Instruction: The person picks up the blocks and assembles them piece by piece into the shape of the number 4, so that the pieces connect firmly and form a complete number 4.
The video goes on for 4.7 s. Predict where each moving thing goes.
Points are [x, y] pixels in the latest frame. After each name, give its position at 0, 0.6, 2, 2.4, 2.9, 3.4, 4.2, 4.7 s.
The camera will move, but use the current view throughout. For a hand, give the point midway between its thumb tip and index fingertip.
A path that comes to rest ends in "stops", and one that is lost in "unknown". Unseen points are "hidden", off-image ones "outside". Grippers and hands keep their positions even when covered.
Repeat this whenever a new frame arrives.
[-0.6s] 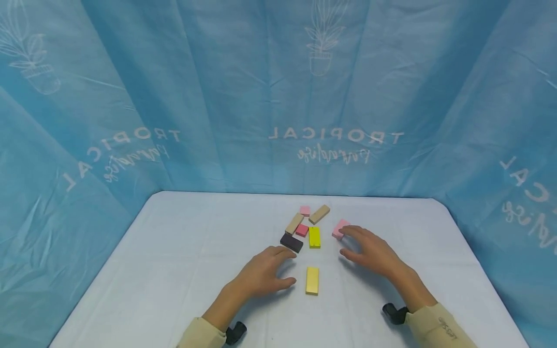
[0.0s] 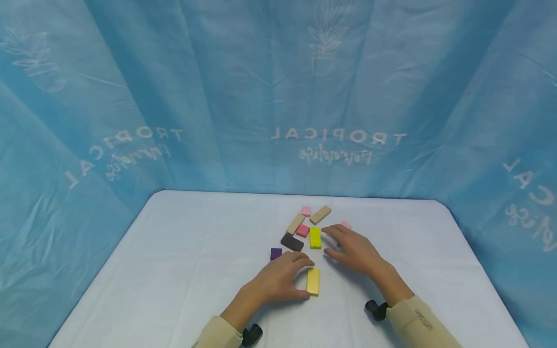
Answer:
left hand: [306, 279] [306, 279] [306, 279] [306, 279] [306, 279] [306, 279] [303, 275] [284, 255]

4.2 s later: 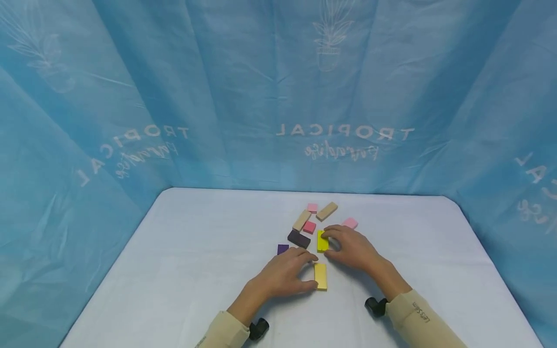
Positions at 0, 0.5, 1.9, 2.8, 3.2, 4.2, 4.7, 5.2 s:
bright yellow rectangular block: [323, 241] [322, 241] [322, 241] [319, 247] [320, 248] [319, 253] [319, 256] [318, 257]
left hand: [309, 271] [290, 251] [280, 251] stops
right hand: [316, 244] [316, 245] [317, 243] [315, 248] [314, 247] [314, 252] stops

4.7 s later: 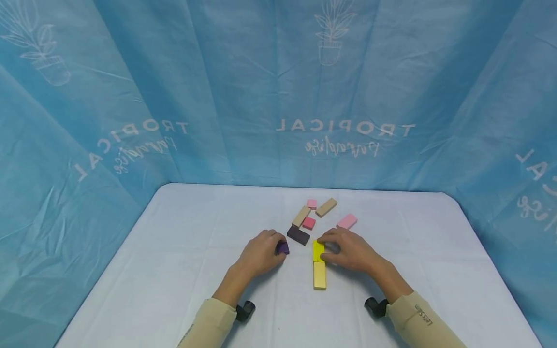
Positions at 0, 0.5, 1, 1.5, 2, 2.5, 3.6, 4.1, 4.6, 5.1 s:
pale gold rectangular block: [319, 276] [320, 279] [320, 281] [320, 281] [320, 283] [320, 285] stops

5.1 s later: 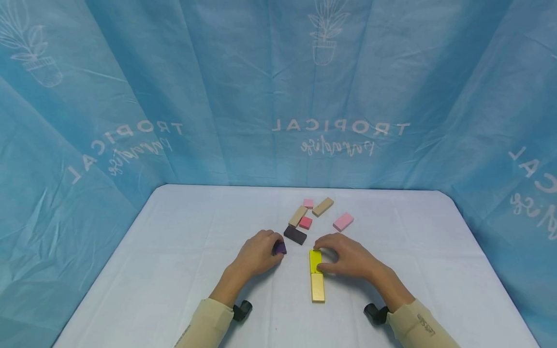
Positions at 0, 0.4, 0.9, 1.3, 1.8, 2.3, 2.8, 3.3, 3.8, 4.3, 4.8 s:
small purple square block: [280, 247] [280, 248] [280, 248] [280, 248] [282, 248] [294, 243] [305, 240] [313, 240] stops
left hand: [276, 248] [277, 247] [277, 247] [277, 247] [279, 247] [292, 244] [303, 240] [310, 240] stops
right hand: [309, 258] [310, 262] [311, 274] stops

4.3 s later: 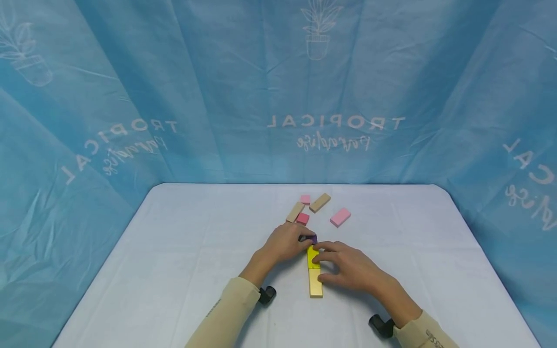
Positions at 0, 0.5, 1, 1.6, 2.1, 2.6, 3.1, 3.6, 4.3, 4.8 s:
left hand: [308, 238] [307, 239] [307, 239] [307, 239] [306, 237] [294, 231] [289, 231] [290, 234] [293, 241] [294, 242]

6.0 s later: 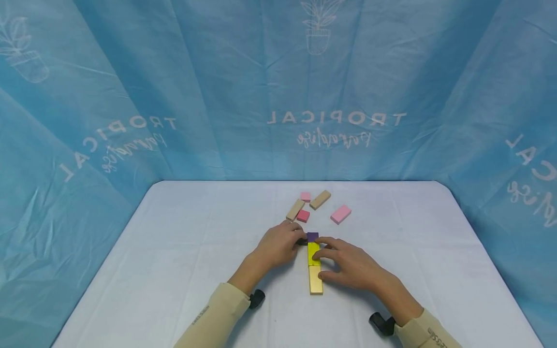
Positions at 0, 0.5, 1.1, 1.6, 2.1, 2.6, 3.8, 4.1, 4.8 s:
left hand: [296, 241] [296, 240] [304, 249] [307, 258] stops

